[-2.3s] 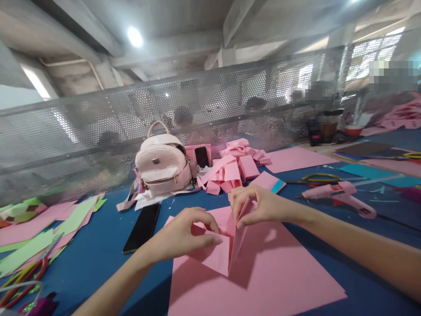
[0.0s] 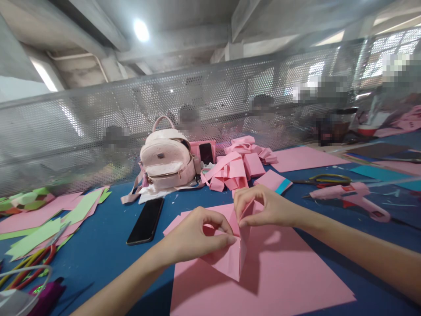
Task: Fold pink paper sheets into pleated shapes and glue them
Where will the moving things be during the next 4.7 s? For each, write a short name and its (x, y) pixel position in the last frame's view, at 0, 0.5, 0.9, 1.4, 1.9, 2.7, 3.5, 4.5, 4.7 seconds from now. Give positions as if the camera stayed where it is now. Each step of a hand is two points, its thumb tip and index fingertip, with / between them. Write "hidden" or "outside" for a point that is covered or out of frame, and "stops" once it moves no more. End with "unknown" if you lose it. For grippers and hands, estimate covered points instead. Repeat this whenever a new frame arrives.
folded pink paper: (235, 249) (235, 246) (226, 220) (215, 215) (216, 218) (221, 224) (230, 240) (233, 245) (233, 245)
left hand: (236, 238)/(231, 246) (236, 242)/(233, 242) (231, 228)/(223, 227) (222, 200)/(215, 205) (226, 203)/(218, 211) (232, 211)/(222, 215) (244, 229)/(227, 232) (246, 233)/(230, 236) (245, 232)/(230, 236)
right hand: (238, 229)/(239, 225) (235, 221)/(237, 217) (228, 185)/(228, 167) (235, 214)/(226, 199) (236, 219)/(224, 201) (247, 207)/(236, 197) (257, 212)/(245, 219) (258, 217)/(245, 224) (258, 216)/(245, 225)

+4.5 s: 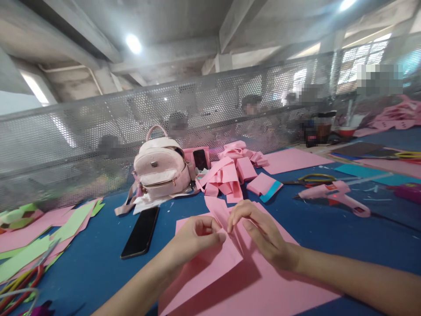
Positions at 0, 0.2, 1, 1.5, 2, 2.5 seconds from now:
folded pink paper: (222, 248) (222, 248) (235, 259) (236, 261) (237, 262) (230, 244)
left hand: (233, 236)/(220, 240) (232, 235)/(220, 240) (238, 261)/(235, 269) (237, 260)/(234, 268) (239, 259)/(236, 269) (231, 242)/(229, 241)
right hand: (244, 219)/(233, 228) (244, 219)/(233, 229) (230, 228)/(225, 210) (231, 228)/(235, 217) (230, 230)/(235, 218) (229, 212)/(237, 209)

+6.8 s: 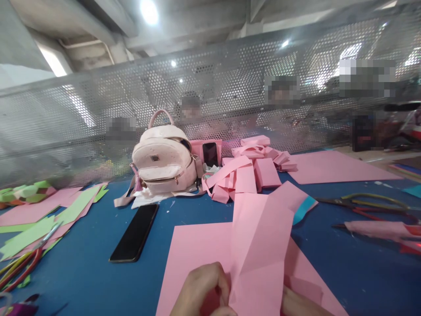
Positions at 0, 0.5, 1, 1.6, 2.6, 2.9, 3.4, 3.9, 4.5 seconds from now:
folded pink paper: hidden (263, 269) (267, 283) (257, 273) (271, 302) (271, 307) (270, 300) stops

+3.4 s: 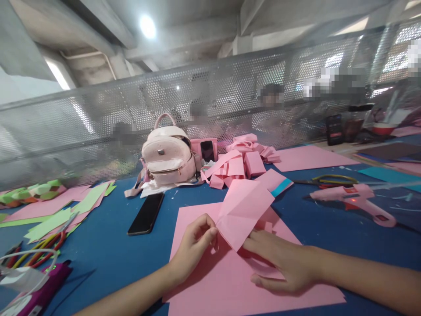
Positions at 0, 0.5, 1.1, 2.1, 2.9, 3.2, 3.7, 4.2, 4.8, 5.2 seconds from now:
folded pink paper: (245, 219) (245, 221) (244, 221) (245, 221) (242, 219) (243, 220) (243, 221) (243, 216) (230, 214) (229, 217)
left hand: (218, 225)/(214, 237) (218, 225)/(213, 237) (218, 225)/(213, 237) (221, 228)/(213, 236) (220, 227)/(213, 235) (221, 229)/(212, 236) (221, 229)/(213, 235) (222, 229)/(212, 235) (221, 236)/(223, 222) (223, 240)/(225, 231)
right hand: (257, 282)/(226, 242) (257, 285)/(226, 243) (256, 284)/(225, 242) (256, 281)/(225, 241) (255, 276)/(226, 242) (255, 272)/(227, 248) (255, 273)/(226, 247) (251, 258)/(226, 247) (252, 244)/(238, 243) (251, 244)/(240, 244)

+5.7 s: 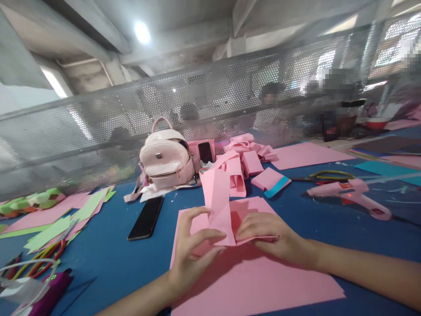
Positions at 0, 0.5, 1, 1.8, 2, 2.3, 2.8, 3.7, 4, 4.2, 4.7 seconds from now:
left hand: (221, 242)/(223, 237) (220, 238)/(226, 238) (222, 236)/(224, 241) (222, 237)/(226, 240) (223, 238)/(227, 242) (223, 237)/(226, 244) (222, 237)/(226, 245) (225, 242)/(228, 247) (224, 242)/(229, 250) (224, 242)/(227, 252) (230, 246)/(232, 250)
right hand: (248, 241)/(236, 242) (248, 242)/(236, 244) (246, 241)/(235, 244) (246, 242)/(236, 245) (246, 243)/(236, 246) (246, 244)/(236, 246) (246, 243)/(235, 246) (245, 244)/(236, 247) (246, 244)/(236, 248) (246, 244)/(236, 248) (245, 246)/(236, 252)

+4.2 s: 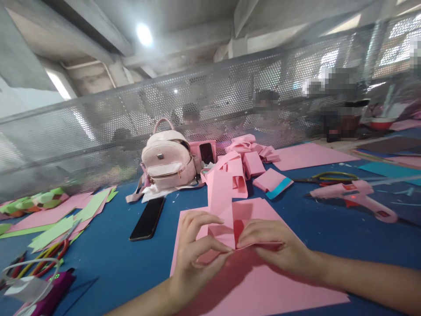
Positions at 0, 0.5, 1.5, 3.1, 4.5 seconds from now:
left hand: (226, 244)/(229, 253) (232, 248)/(234, 252) (233, 249)/(236, 257) unknown

